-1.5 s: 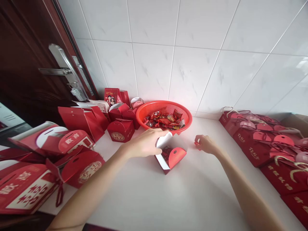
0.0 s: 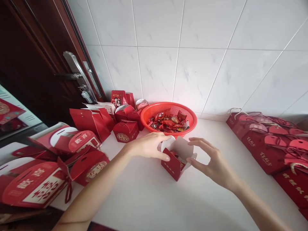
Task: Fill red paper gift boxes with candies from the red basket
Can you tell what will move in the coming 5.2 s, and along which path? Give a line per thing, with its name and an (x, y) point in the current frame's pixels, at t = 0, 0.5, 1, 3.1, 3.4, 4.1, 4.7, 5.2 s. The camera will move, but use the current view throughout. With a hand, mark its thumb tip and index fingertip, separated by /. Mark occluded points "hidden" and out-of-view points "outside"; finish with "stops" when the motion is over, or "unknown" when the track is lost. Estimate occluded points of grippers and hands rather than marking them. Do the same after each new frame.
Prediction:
small red paper gift box: (177, 160) (177, 162) (182, 163) hidden outside hidden hidden hidden
small red gift box with gold emblem: (126, 132) (126, 132) (126, 132) (126, 132) (126, 132) (129, 130) (150, 150) (174, 159)
left hand: (170, 159)/(173, 140) (178, 155)/(177, 151) (182, 163)/(183, 156) (190, 176)/(198, 173) (188, 174)/(196, 170) (133, 130)/(127, 122) (149, 149)/(146, 137) (170, 150)/(166, 150)
right hand: (188, 157)/(186, 147) (184, 160)/(180, 153) (183, 156)/(180, 144) unknown

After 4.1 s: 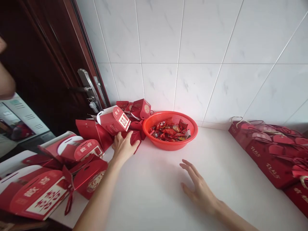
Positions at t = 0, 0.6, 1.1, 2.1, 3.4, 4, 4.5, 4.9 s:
small red gift box with gold emblem: (132, 139) (152, 158) (176, 169) (178, 173) (176, 165) (174, 165) stops
left hand: (137, 138)/(131, 131) (151, 157)/(149, 146) (172, 159)/(168, 159) (167, 162)/(174, 149) (178, 173)/(173, 155) (172, 164)/(173, 160) (165, 129)/(167, 130) (166, 133)/(172, 134)
right hand: (186, 181)/(180, 165) (186, 174)/(183, 163) (180, 159)/(177, 148) (196, 176)/(192, 184) (186, 169)/(179, 146) (187, 146)/(184, 140) (180, 116)/(181, 118) (182, 118)/(182, 119)

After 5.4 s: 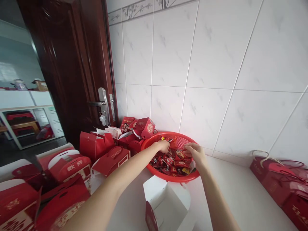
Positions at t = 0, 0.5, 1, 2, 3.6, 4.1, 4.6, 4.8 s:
left hand: (165, 154)/(167, 154) (173, 153)/(172, 150) (166, 156)/(175, 150) unknown

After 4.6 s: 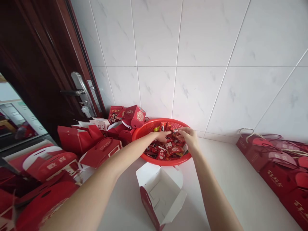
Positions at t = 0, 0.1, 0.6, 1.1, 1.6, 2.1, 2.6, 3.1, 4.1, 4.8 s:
right hand: (178, 131)/(178, 130) (179, 131)/(178, 130) (180, 131)/(178, 130) (178, 130)/(178, 131) (180, 128)/(180, 129) (182, 125)/(183, 127) (187, 124)/(187, 126) (187, 124)/(187, 125) (190, 124)/(191, 126) (189, 124)/(190, 126)

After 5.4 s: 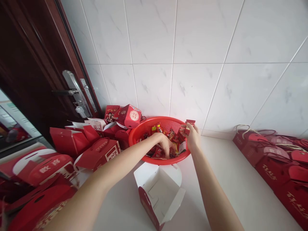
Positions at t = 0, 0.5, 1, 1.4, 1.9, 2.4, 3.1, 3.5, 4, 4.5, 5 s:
handful of red candy packets: (186, 129) (186, 129) (185, 129) (185, 129) (184, 129) (185, 129) (179, 130) (176, 129) (185, 128) (186, 129) (189, 146)
small gold and red wrapped candy: hidden hidden hidden hidden hidden hidden hidden hidden hidden (169, 132) (169, 147)
left hand: (164, 161)/(173, 159) (165, 157)/(169, 153) (170, 136)/(174, 132) (168, 139)/(173, 136) (167, 142)/(169, 137) (158, 157)/(164, 151) (167, 135)/(169, 130) (171, 129)/(168, 132) (174, 146)/(171, 144) (171, 141)/(174, 133) (168, 153)/(167, 137)
right hand: (186, 122)/(187, 124) (186, 123)/(186, 124) (184, 123)/(185, 124) (182, 123)/(184, 124) (182, 123)/(184, 125) (182, 123)/(184, 125) (179, 123)/(178, 125) (177, 124)/(175, 126) (189, 121)/(189, 121) (189, 120)/(189, 120) (183, 137)/(184, 137)

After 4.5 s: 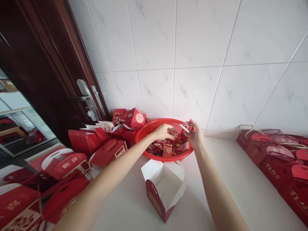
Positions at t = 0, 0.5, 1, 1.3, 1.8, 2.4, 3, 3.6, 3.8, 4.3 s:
handful of red candy packets: (188, 129) (189, 143) (188, 163) (186, 165) (186, 165) (183, 166) (189, 164) (186, 158) (171, 169) (165, 185)
small gold and red wrapped candy: (172, 132) (171, 145) (175, 155) (173, 159) (173, 159) (173, 161) (175, 161) (168, 152) (163, 147) (164, 151)
left hand: (175, 141)/(177, 134) (171, 150)/(170, 137) (173, 155)/(175, 146) (175, 153)/(174, 153) (175, 155)/(174, 154) (174, 155)/(169, 152) (178, 158)/(176, 159) (169, 149)/(170, 150) (162, 141)/(164, 143) (165, 147)/(167, 151)
right hand: (190, 121)/(190, 121) (183, 135)/(184, 137) (177, 158)/(178, 152) (176, 157)/(177, 157) (175, 159)/(176, 154) (173, 161)/(175, 156) (178, 169)/(179, 156) (174, 159)/(175, 152) (162, 169)/(167, 169) (164, 168)/(163, 173)

